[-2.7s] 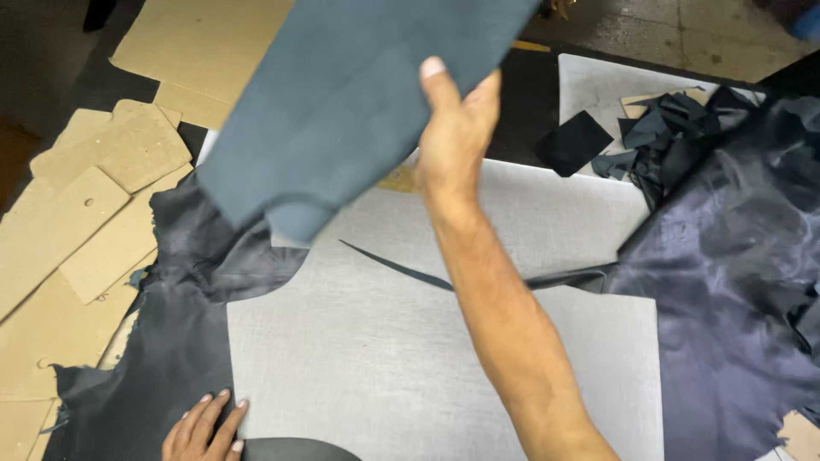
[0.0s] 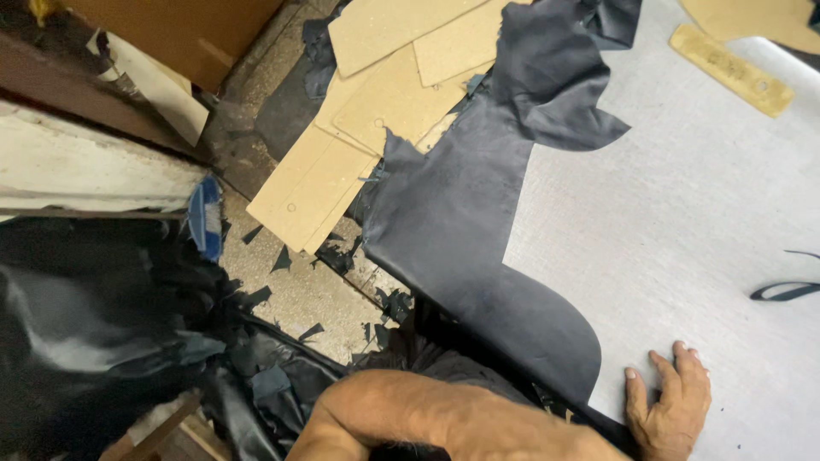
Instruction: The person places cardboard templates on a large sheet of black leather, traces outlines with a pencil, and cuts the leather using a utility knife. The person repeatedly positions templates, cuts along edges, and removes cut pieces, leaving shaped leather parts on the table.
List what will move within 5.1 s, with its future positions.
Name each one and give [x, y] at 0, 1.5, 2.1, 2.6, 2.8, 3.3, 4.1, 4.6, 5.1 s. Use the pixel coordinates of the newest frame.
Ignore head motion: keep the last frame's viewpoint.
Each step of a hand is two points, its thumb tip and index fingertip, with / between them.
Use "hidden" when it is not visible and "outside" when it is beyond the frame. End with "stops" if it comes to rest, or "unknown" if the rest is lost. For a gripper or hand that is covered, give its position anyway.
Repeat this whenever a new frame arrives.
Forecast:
irregular black leather sheet: [468, 218] [554, 230] [522, 222] [477, 219] [488, 222] [494, 228] [480, 225] [509, 198] [522, 216]
right hand: [628, 372]/[654, 354] outside [814, 451]/outside [778, 449]/outside [792, 455]/outside [807, 445]/outside outside unknown

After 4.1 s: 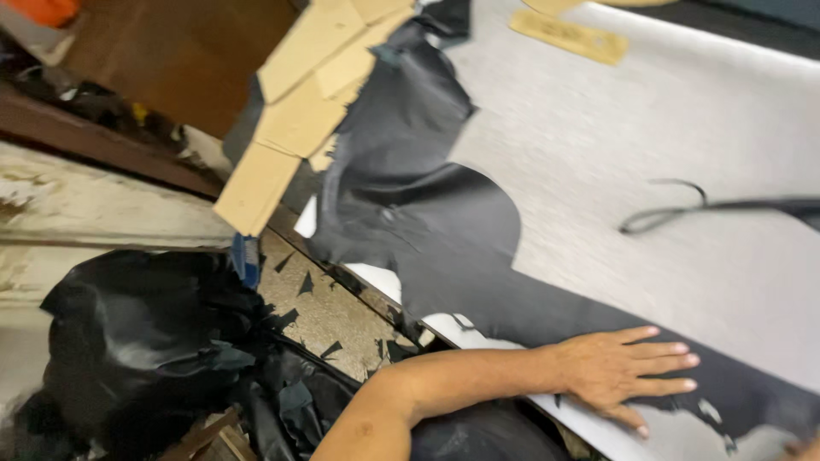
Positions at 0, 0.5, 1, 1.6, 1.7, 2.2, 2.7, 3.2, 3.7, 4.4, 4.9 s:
irregular black leather sheet: [404, 211] [412, 180] [408, 187] stops
long cardboard template with hole: hidden hidden hidden [561, 308] [588, 320] [581, 329] [591, 336] [600, 341] [600, 342] [590, 339] [595, 343]
metal utility knife: outside outside outside outside outside outside outside [717, 381] [595, 300] [728, 372] [764, 453]
left hand: [641, 431]/[687, 378] [454, 248]/[454, 210] [346, 77]/[325, 33] [532, 321]/[540, 321] [553, 386]/[542, 398] [575, 404]/[589, 340] [586, 410]/[597, 344] [587, 426]/[599, 354] [575, 415]/[580, 348] [633, 379]/[691, 357] [640, 373]/[677, 361]

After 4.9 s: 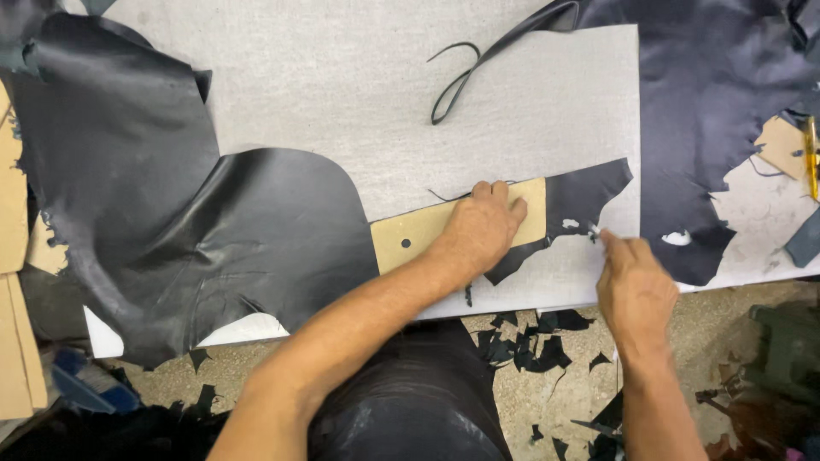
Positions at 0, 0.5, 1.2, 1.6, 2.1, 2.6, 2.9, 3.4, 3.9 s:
irregular black leather sheet: [173, 211] [173, 211] [173, 211] [173, 211] [173, 211] [173, 211] [173, 211] [181, 215] [202, 213]
long cardboard template with hole: [459, 228] [482, 224] [491, 226] [482, 227] [445, 229] [713, 239] [771, 202] hidden hidden
metal utility knife: [600, 236] [399, 275] [402, 304] [452, 272] [544, 265] [609, 329] [615, 321] [485, 219] [383, 223]
long rectangular leather piece: hidden hidden hidden hidden hidden [699, 179] [795, 174] hidden hidden
left hand: [500, 229]/[516, 201] [462, 206]/[442, 206] [440, 227]/[470, 210] [418, 230]/[465, 206] [433, 255]/[430, 203] [700, 243]/[715, 229] [625, 221]/[635, 211] [129, 314]/[83, 320] [178, 270]/[142, 279]
right hand: [612, 259]/[600, 242] [420, 286]/[419, 261] [437, 315]/[426, 296] [462, 282]/[437, 267] [555, 297]/[540, 286] [576, 341]/[568, 328] [589, 335]/[587, 319] [483, 227]/[489, 217] [402, 223]/[424, 223]

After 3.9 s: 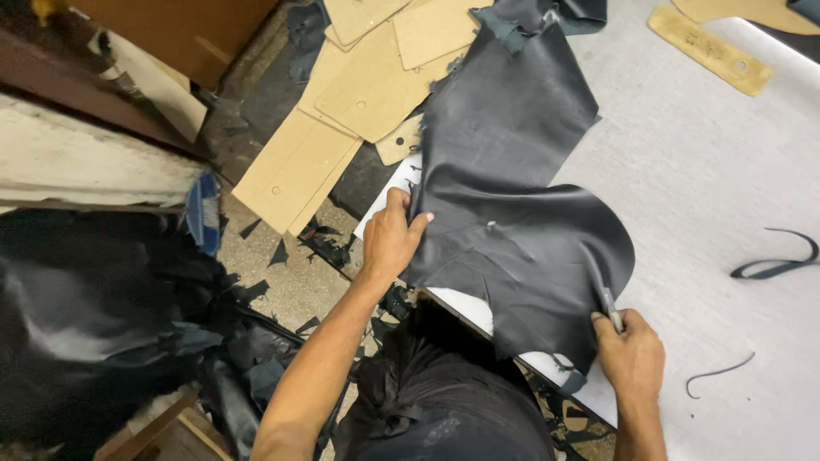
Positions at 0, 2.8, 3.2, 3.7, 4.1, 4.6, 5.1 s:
irregular black leather sheet: [500, 199] [530, 221] stops
metal utility knife: [611, 310] outside outside [738, 372] [653, 257] [691, 268] [677, 278]
rounded rectangular cardboard template: hidden hidden [632, 317] [616, 309] [617, 321] [619, 325] [620, 316]
right hand: [601, 317]/[614, 330] outside outside [740, 388]/[749, 363] [662, 273]/[648, 252] [677, 280]/[656, 253] [677, 291]/[680, 277]

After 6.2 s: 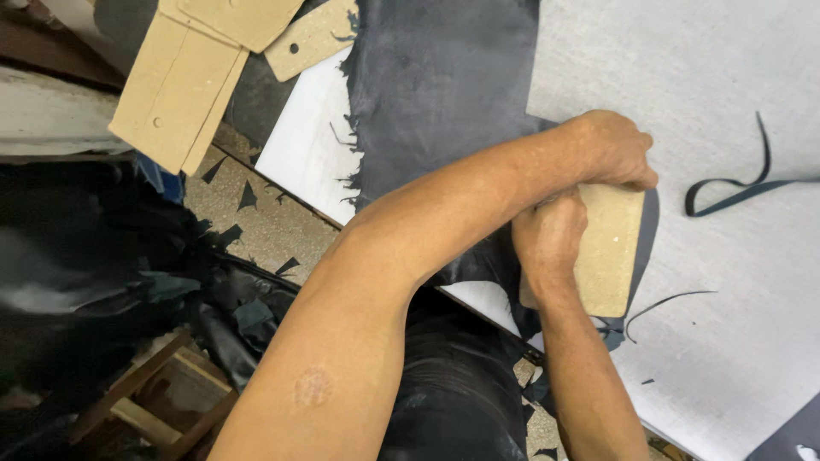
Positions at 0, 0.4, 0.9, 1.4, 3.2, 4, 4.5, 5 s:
irregular black leather sheet: [442, 109] [442, 109] [442, 109] [442, 109] [442, 109] [442, 109] [465, 99] [493, 87]
metal utility knife: [540, 335] [516, 355] [547, 310] [668, 261] hidden [568, 336] [680, 323] [599, 240]
rounded rectangular cardboard template: [592, 243] [583, 242] [579, 233] [577, 236] outside hidden hidden hidden
rounded black leather piece: hidden hidden hidden hidden hidden [586, 232] [586, 232] [588, 269]
left hand: [616, 186]/[625, 180] [607, 184]/[632, 185] [537, 277]/[616, 191] [564, 284]/[612, 203] outside [451, 306]/[460, 290] [573, 177]/[566, 157] [563, 202]/[553, 193]
right hand: [527, 186]/[543, 180] [517, 363]/[525, 350] [572, 335]/[548, 303] [678, 276]/[671, 262] unknown

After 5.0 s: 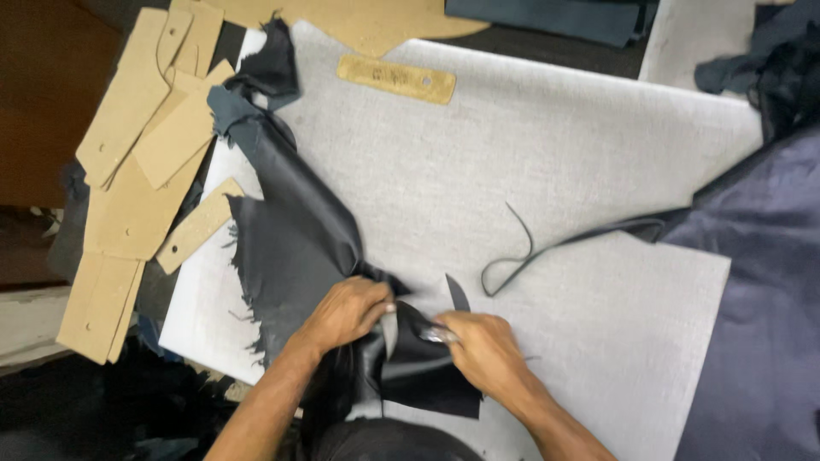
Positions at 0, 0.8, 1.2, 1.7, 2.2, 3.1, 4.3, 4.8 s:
metal utility knife: [439, 334] outside outside outside outside [591, 13] [561, 10] outside
rounded black leather piece: [429, 365] outside outside outside outside outside outside outside
left hand: [399, 311]/[391, 305] [401, 301]/[390, 307] [400, 306]/[390, 311] [400, 309]/[388, 317] [402, 312]/[386, 321] [403, 313]/[386, 324] [407, 307]/[387, 323] [404, 307]/[390, 314]
right hand: [452, 330]/[446, 318] outside outside [563, 9]/outside [537, 15]/[546, 1] [598, 20]/[602, 0] [586, 11]/[596, 0] outside

